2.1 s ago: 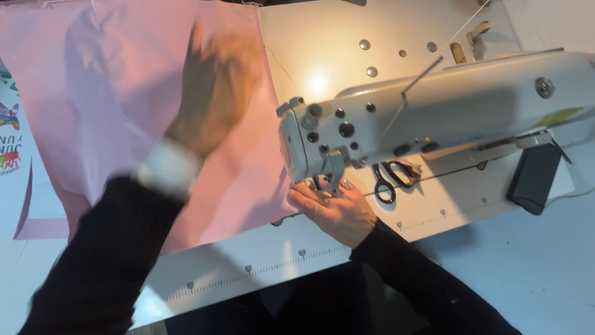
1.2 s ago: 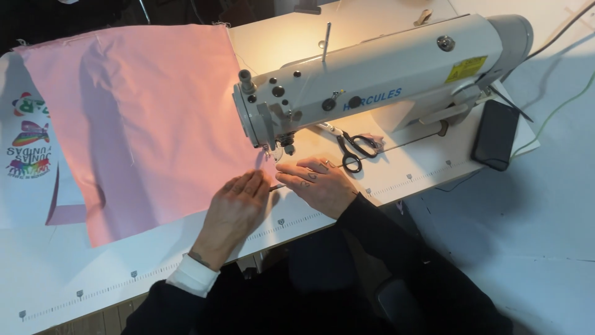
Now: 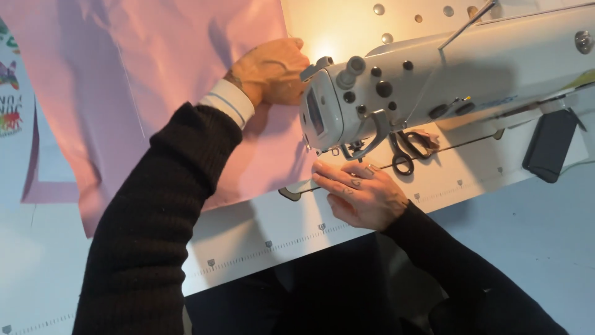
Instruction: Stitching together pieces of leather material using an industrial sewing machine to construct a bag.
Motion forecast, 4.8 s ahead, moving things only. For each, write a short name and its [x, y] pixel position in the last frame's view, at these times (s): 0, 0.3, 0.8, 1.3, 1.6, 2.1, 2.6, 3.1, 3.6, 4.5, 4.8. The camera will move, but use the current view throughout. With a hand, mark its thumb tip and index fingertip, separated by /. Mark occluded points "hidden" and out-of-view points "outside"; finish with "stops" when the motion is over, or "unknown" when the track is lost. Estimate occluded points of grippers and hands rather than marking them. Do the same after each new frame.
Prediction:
pink leather bag panel: [158, 88] [171, 70] [168, 70] [161, 66] [151, 60] [162, 81] [158, 77] [70, 114] outside [22, 203] [22, 190]
left hand: [309, 86]/[285, 87] [317, 81]/[282, 75] [308, 72]/[282, 79] [301, 65]/[280, 70] [309, 66]/[268, 61] [297, 75]/[274, 77] [310, 85]/[279, 84] [247, 113]/[214, 114] [130, 135]/[98, 147] [146, 116]/[125, 130] [128, 95]/[116, 105]
right hand: [336, 198]/[318, 178] [327, 200]/[312, 169] [475, 148]/[504, 134] [474, 148]/[500, 132] [474, 149]/[490, 143] [468, 151]/[503, 135] [471, 157]/[509, 137] [494, 159]/[517, 145] [208, 199]/[188, 162] [215, 149]/[207, 162] [209, 131]/[194, 110]

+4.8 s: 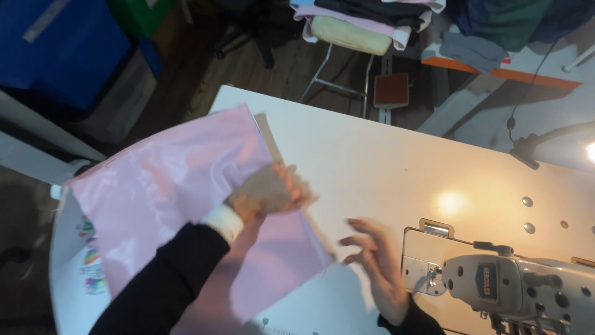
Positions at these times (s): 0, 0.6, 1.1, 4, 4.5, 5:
pink leather bag panel: [191, 214] [140, 71] [255, 219] [220, 271] stops
left hand: [308, 191]/[293, 191] outside [221, 142]/[197, 123] outside outside outside
right hand: [366, 251]/[356, 227] [389, 315]/[409, 277] [310, 329]/[300, 287] unknown

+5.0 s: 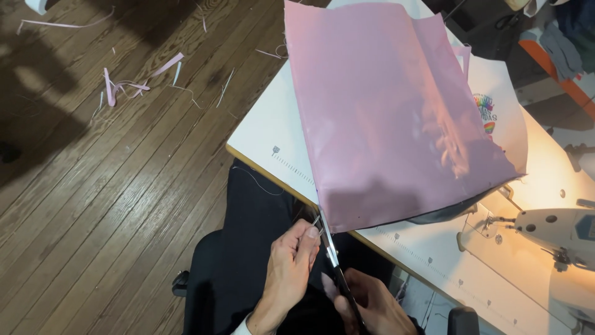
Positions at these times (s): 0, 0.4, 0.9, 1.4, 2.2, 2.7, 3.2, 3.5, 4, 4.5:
pink leather bag panel: [390, 121] [390, 121] [390, 121] [390, 121] [390, 121] [390, 121] [399, 169] [404, 159] stops
black-handled scissors: [336, 263] [328, 261] [320, 271] [312, 278] hidden hidden [567, 297] [392, 143] [348, 214] [313, 211]
left hand: [314, 227]/[317, 251] [311, 231]/[319, 253] [309, 257]/[312, 275] [304, 273]/[310, 282] [150, 194]/[146, 193] [261, 128]/[225, 90] [278, 113]/[270, 115] [252, 142]/[252, 149] [239, 164]/[247, 172] [245, 173]/[252, 183]
right hand: [332, 298]/[331, 294] [328, 298]/[324, 295] [336, 313]/[316, 298] [329, 324]/[308, 302] unknown

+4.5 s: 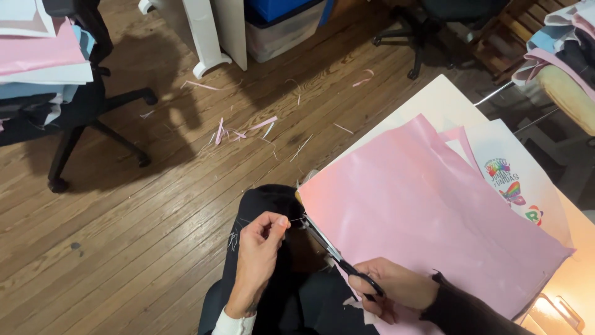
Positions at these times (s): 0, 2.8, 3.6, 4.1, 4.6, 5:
pink leather bag panel: [432, 223] [450, 248] [427, 210] [505, 268] [572, 304] [515, 289]
black-handled scissors: [340, 261] hidden hidden outside stops
left hand: [286, 218]/[289, 227] [526, 222]/[554, 204] [470, 213]/[480, 209] outside outside outside
right hand: [356, 283]/[371, 291] outside outside outside outside outside

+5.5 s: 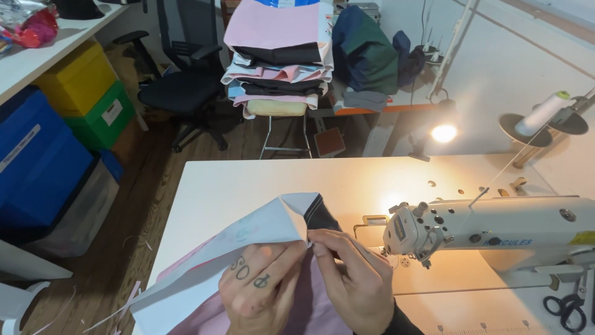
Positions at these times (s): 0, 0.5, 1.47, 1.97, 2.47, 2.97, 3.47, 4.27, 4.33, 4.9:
pink leather bag panel: [260, 274] [267, 267] [253, 275] [253, 286] [278, 279] [263, 320] [271, 319] [279, 315] stops
left hand: [300, 256]/[298, 241] [305, 251]/[300, 243] [304, 252]/[295, 257] [243, 298]/[234, 294] unknown
right hand: [316, 244]/[315, 233] [324, 233]/[329, 223] [315, 240]/[319, 237] [328, 224]/[333, 223] [363, 210]/[355, 209] [327, 238]/[329, 236] [349, 245]/[346, 243] [369, 232]/[368, 237] [367, 231]/[367, 232] [359, 234]/[359, 235]

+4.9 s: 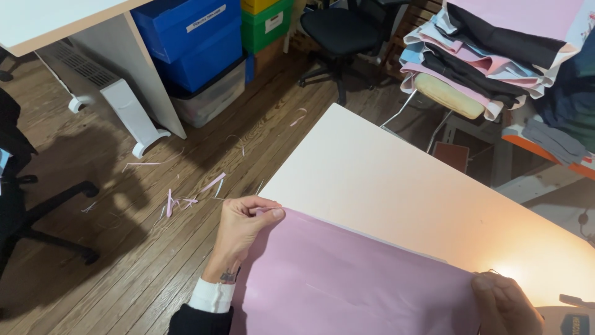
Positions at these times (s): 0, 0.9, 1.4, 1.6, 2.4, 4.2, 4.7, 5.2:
pink leather bag panel: [353, 288] [327, 231] [382, 292] [389, 303] [403, 321] [399, 330] [374, 324] [382, 332]
right hand: [481, 280]/[477, 281] outside outside outside outside outside unknown

